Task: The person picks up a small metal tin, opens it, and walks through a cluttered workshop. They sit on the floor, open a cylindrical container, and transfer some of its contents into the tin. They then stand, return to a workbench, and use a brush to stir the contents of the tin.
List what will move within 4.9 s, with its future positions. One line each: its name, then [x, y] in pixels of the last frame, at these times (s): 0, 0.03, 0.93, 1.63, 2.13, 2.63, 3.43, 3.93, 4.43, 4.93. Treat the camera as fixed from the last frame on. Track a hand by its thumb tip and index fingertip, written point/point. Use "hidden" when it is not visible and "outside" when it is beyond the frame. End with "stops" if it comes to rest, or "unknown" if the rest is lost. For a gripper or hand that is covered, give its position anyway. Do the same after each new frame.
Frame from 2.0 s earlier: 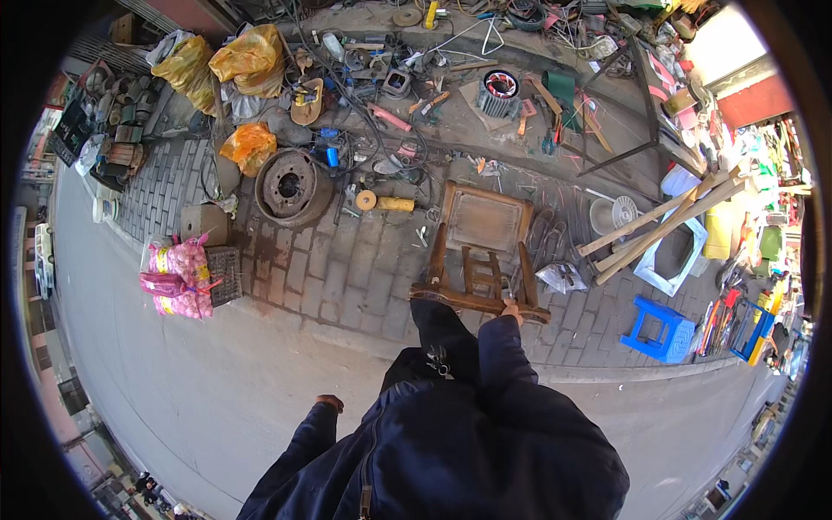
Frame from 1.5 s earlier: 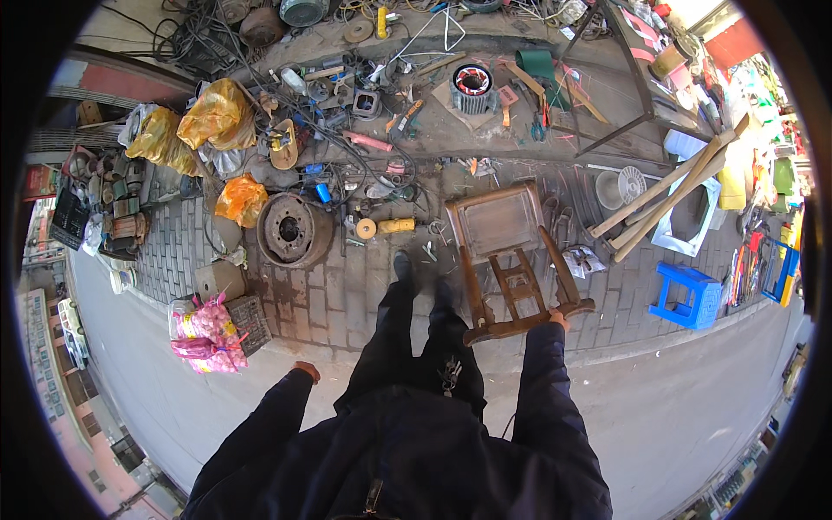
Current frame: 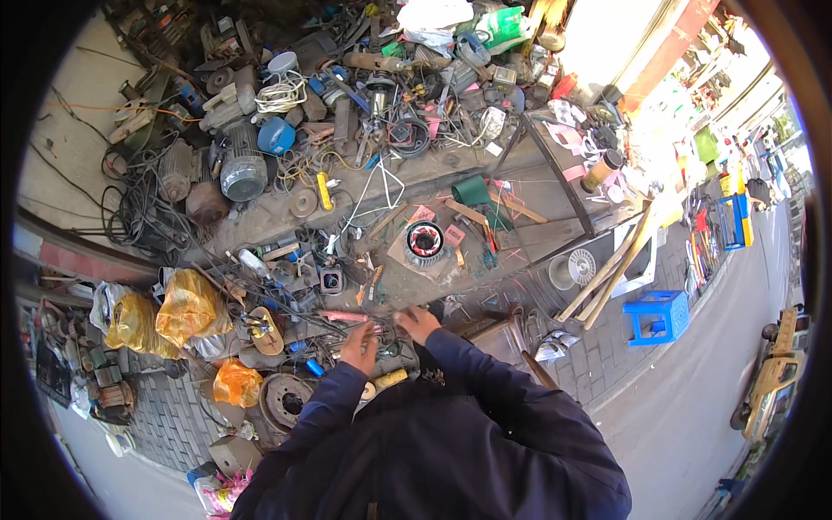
square metal tin: [503, 78] [503, 78] [503, 78] [503, 78] [504, 78] [506, 66] [415, 161] [420, 166] [437, 166] [422, 173]
square metal tin lid: [504, 74] [504, 74] [504, 74] [504, 74] [506, 76] [511, 63] [400, 160] [409, 167] [427, 167] [427, 164]
left hand: [364, 350]/[361, 338] [376, 337]/[372, 320] [327, 303]/[328, 306] [341, 318]/[347, 325] [381, 300]/[384, 308] [386, 290]/[387, 299] [395, 178]/[406, 181] [405, 184]/[414, 183] [427, 185]/[437, 182] [406, 176]/[425, 187]
right hand: [410, 312]/[411, 314] [398, 307]/[392, 315] [471, 210]/[476, 215] [499, 87]/[518, 86] [494, 85]/[520, 79] [499, 72]/[525, 67] [412, 164]/[446, 144] [422, 172]/[447, 149] [437, 159]/[451, 140] [435, 178]/[421, 146]

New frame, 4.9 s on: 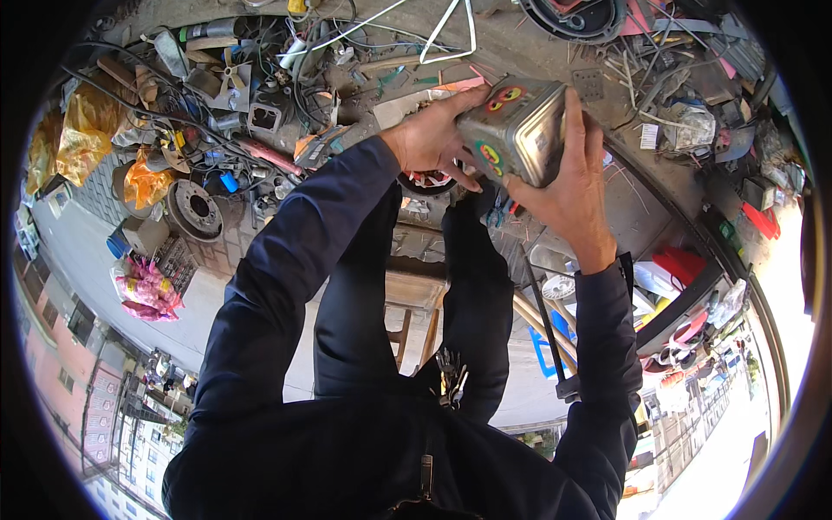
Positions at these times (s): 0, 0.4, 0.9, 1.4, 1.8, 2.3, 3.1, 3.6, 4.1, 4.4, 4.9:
square metal tin: [515, 131] [536, 90] [507, 82] [474, 247] [462, 306] [444, 307] [459, 307] [461, 300] [457, 302] [458, 301] [456, 360]
square metal tin lid: [543, 134] [564, 94] [529, 184] [489, 268] [461, 320] [483, 346] [580, 235] [580, 232] [567, 237] [570, 233] [562, 244]
left hand: [481, 90]/[499, 125] [434, 146]/[448, 115] [440, 155]/[448, 117] [467, 261]/[486, 228] [453, 310]/[493, 281] [419, 306]/[455, 274] [448, 287]/[427, 320] [454, 285]/[421, 309] [449, 291]/[415, 308] [451, 290]/[417, 307] [446, 327]/[414, 389]
right hand: [524, 173]/[579, 91] [532, 112]/[586, 62] [512, 106]/[562, 52] [464, 269]/[514, 204] [457, 321]/[498, 290] [489, 355]/[510, 277] [591, 243]/[592, 228] [575, 232]/[581, 229] [549, 227]/[559, 235] [554, 227]/[559, 225] [574, 272]/[576, 246]

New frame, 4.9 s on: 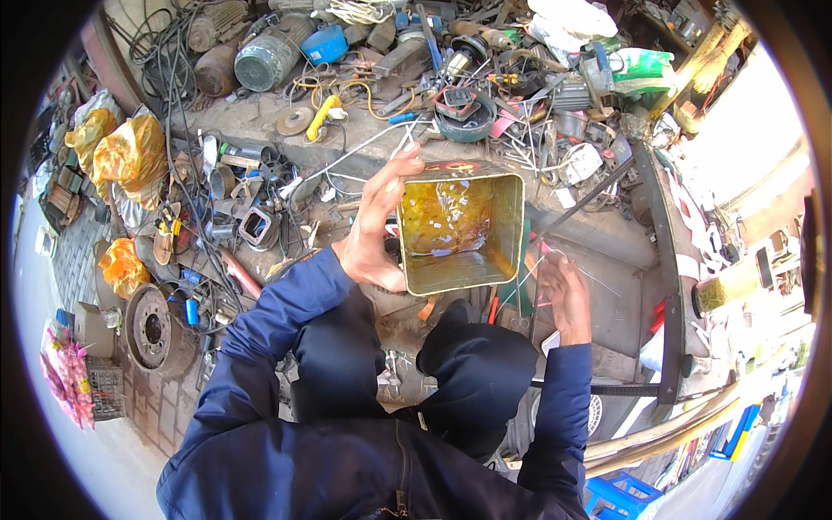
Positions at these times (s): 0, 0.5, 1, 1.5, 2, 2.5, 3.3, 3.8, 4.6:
square metal tin: [460, 230] [445, 261] [395, 198] [412, 208] [433, 171] [498, 150] outside outside outside
left hand: [437, 280]/[400, 181] [429, 310]/[302, 214] [417, 279]/[314, 159] [424, 256]/[365, 190] [370, 218]/[366, 210] [376, 279]/[384, 289] outside outside outside
right hand: [564, 267]/[552, 258] [547, 317]/[494, 198] [456, 194]/[452, 193] [439, 184]/[450, 204] [459, 156]/[452, 172] [532, 145]/[511, 166] outside outside/[533, 19] outside/[560, 6]

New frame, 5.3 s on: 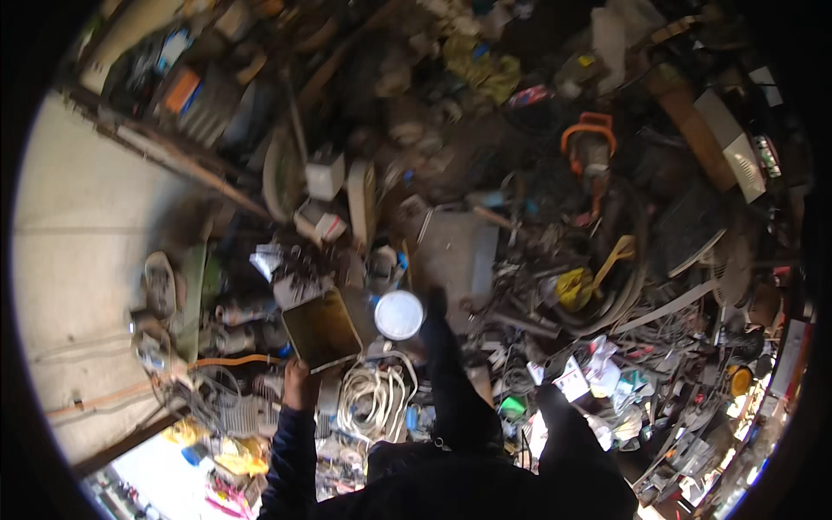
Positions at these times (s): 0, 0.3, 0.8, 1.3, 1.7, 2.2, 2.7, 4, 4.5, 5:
square metal tin: [322, 330] [354, 208] [466, 28] outside outside outside outside [545, 23] [540, 29] [546, 20]
left hand: [294, 366]/[315, 348] [316, 244]/[346, 243] [443, 25]/[448, 49] outside outside outside outside [555, 25]/[551, 28] [548, 32]/[545, 38] [539, 9]/[536, 14]
right hand: [516, 379]/[520, 378] [562, 333]/[564, 334] [550, 276]/[552, 277] [587, 139]/[587, 145] [595, 87]/[596, 92] [604, 26]/[604, 31] outside outside outside outside

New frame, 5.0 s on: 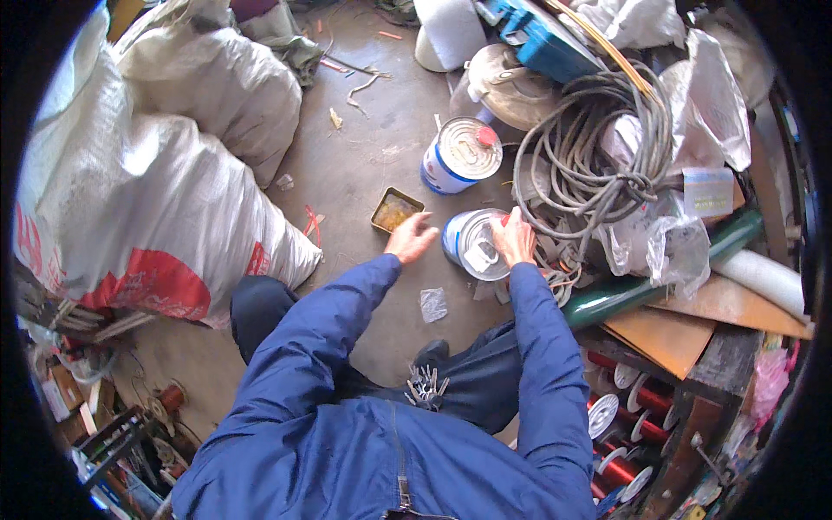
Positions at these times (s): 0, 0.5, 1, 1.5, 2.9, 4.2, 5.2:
blue and white cylindrical can: [478, 243] [433, 273] stops
red screw cap: [504, 221] [445, 261] [430, 254] hidden hidden hidden hidden
left hand: [435, 233]/[429, 213] [434, 268]/[425, 246] [419, 257]/[415, 243] stops
right hand: [498, 220]/[514, 217] [438, 264]/[452, 248] [426, 260]/[441, 242] [446, 266]/[434, 248] [421, 253]/[446, 243] [424, 260]/[429, 247] [421, 258]/[435, 244]

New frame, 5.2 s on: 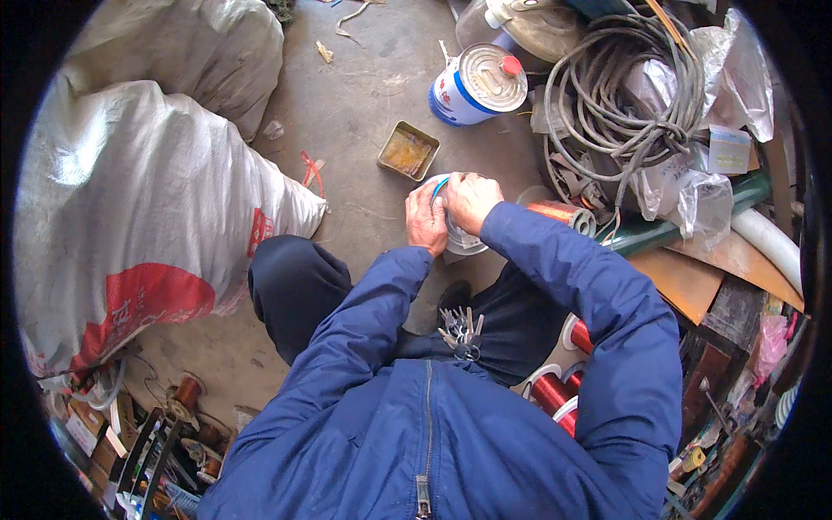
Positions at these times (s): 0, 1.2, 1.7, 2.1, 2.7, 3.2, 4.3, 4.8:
blue and white cylindrical can: [458, 218] [463, 213] [461, 213] [461, 213] [466, 215] [475, 220] [480, 215] [472, 207]
left hand: [441, 199]/[437, 182] [414, 203]/[425, 189] [411, 198]/[419, 187] [416, 206]/[417, 192] [438, 202]/[456, 199] [443, 221]/[462, 218] [447, 216]/[467, 215] [439, 206]/[459, 206]
right hand: [447, 199]/[459, 183] [480, 256]/[474, 230] [475, 241]/[469, 232] [478, 230]/[474, 223] [472, 199]/[470, 191] [457, 185]/[456, 179] [450, 172]/[452, 165] [459, 172]/[459, 165]

